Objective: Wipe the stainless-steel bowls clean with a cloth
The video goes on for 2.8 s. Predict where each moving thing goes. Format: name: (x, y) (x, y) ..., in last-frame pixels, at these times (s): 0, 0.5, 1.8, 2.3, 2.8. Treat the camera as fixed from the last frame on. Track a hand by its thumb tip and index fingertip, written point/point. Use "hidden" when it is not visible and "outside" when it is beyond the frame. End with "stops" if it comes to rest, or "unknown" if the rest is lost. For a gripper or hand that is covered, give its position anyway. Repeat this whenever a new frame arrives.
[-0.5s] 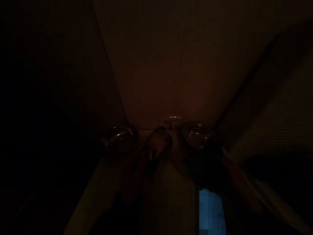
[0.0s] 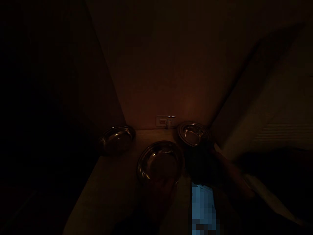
stainless-steel bowl: (160, 165) (166, 170) (164, 171) stops
dark green cloth: (202, 164) (201, 169) (158, 163) (160, 165) (161, 167)
left hand: (173, 179)/(173, 180) (184, 184)/(176, 167) (138, 162)/(143, 160) (141, 165)/(145, 162) (142, 165)/(145, 163)
right hand: (208, 150)/(199, 151) (206, 152)/(198, 153) (158, 160)/(156, 146) (164, 162)/(161, 157) (165, 163)/(158, 153)

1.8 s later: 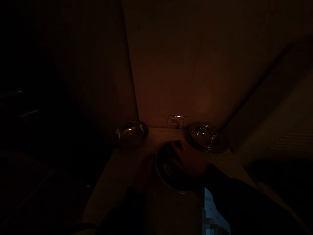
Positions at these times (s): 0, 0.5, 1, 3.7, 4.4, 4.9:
stainless-steel bowl: (178, 166) (178, 166) (177, 167) hidden (175, 160) (175, 160)
dark green cloth: (172, 159) (173, 161) (175, 163) (160, 162) (161, 162) (162, 166)
right hand: (173, 155)/(171, 142) (178, 158)/(174, 154) (179, 159)/(172, 150) (157, 170)/(151, 157) (158, 173)/(152, 159) (159, 178)/(152, 169)

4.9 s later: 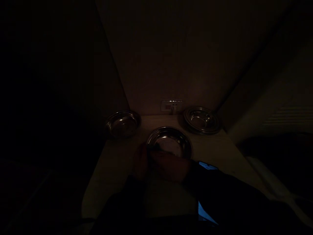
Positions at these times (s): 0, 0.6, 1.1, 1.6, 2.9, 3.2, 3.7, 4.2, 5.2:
dark green cloth: (156, 154) (166, 160) (171, 160) (171, 158) (170, 161) (161, 158) (163, 158) (166, 160) (156, 158)
left hand: (145, 145)/(149, 142) (145, 142)/(149, 140) (146, 140)/(151, 139) (146, 139)/(151, 139) (147, 139)/(151, 138) (147, 139)/(151, 139) (147, 138)/(151, 138) (148, 138)/(152, 138) (143, 145)/(144, 139)
right hand: (153, 166)/(145, 158) (165, 176)/(154, 167) (173, 176)/(160, 170) (171, 175)/(161, 167) (170, 176)/(157, 168) (161, 174)/(152, 163) (163, 174)/(153, 163) (165, 177)/(154, 165) (155, 169)/(148, 157)

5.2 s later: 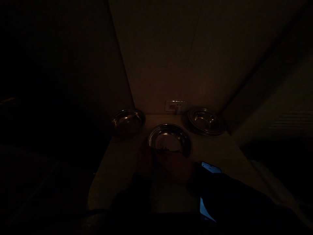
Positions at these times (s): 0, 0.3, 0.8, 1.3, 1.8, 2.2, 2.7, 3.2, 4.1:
dark green cloth: (160, 155) (166, 157) (166, 157) (167, 158) (166, 157) (171, 159) (170, 157) (169, 157) (161, 150)
left hand: (148, 142)/(149, 136) (149, 141)/(151, 135) (150, 139)/(154, 135) (151, 138)/(153, 135) (151, 137)/(154, 135) (153, 136)/(155, 134) (152, 133)/(154, 132) (152, 133)/(154, 132) (148, 135)/(150, 130)
right hand: (159, 166)/(153, 153) (162, 168)/(155, 157) (162, 170)/(155, 159) (163, 170)/(156, 160) (162, 170)/(155, 159) (167, 171)/(161, 163) (165, 170)/(159, 161) (164, 171)/(158, 162) (158, 157)/(154, 147)

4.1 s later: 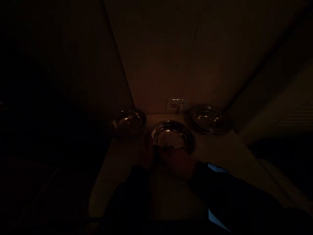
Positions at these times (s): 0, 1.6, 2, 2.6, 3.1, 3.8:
stainless-steel bowl: (172, 139) (172, 135) (173, 136) (173, 139) (173, 141) (175, 145)
dark green cloth: (163, 152) (168, 145) (169, 147) (164, 149) (165, 152) (172, 158)
right hand: (161, 160)/(156, 149) (166, 156)/(160, 150) (168, 158)/(163, 152) (161, 164)/(156, 151) (162, 166)/(156, 153) (172, 172)/(165, 163)

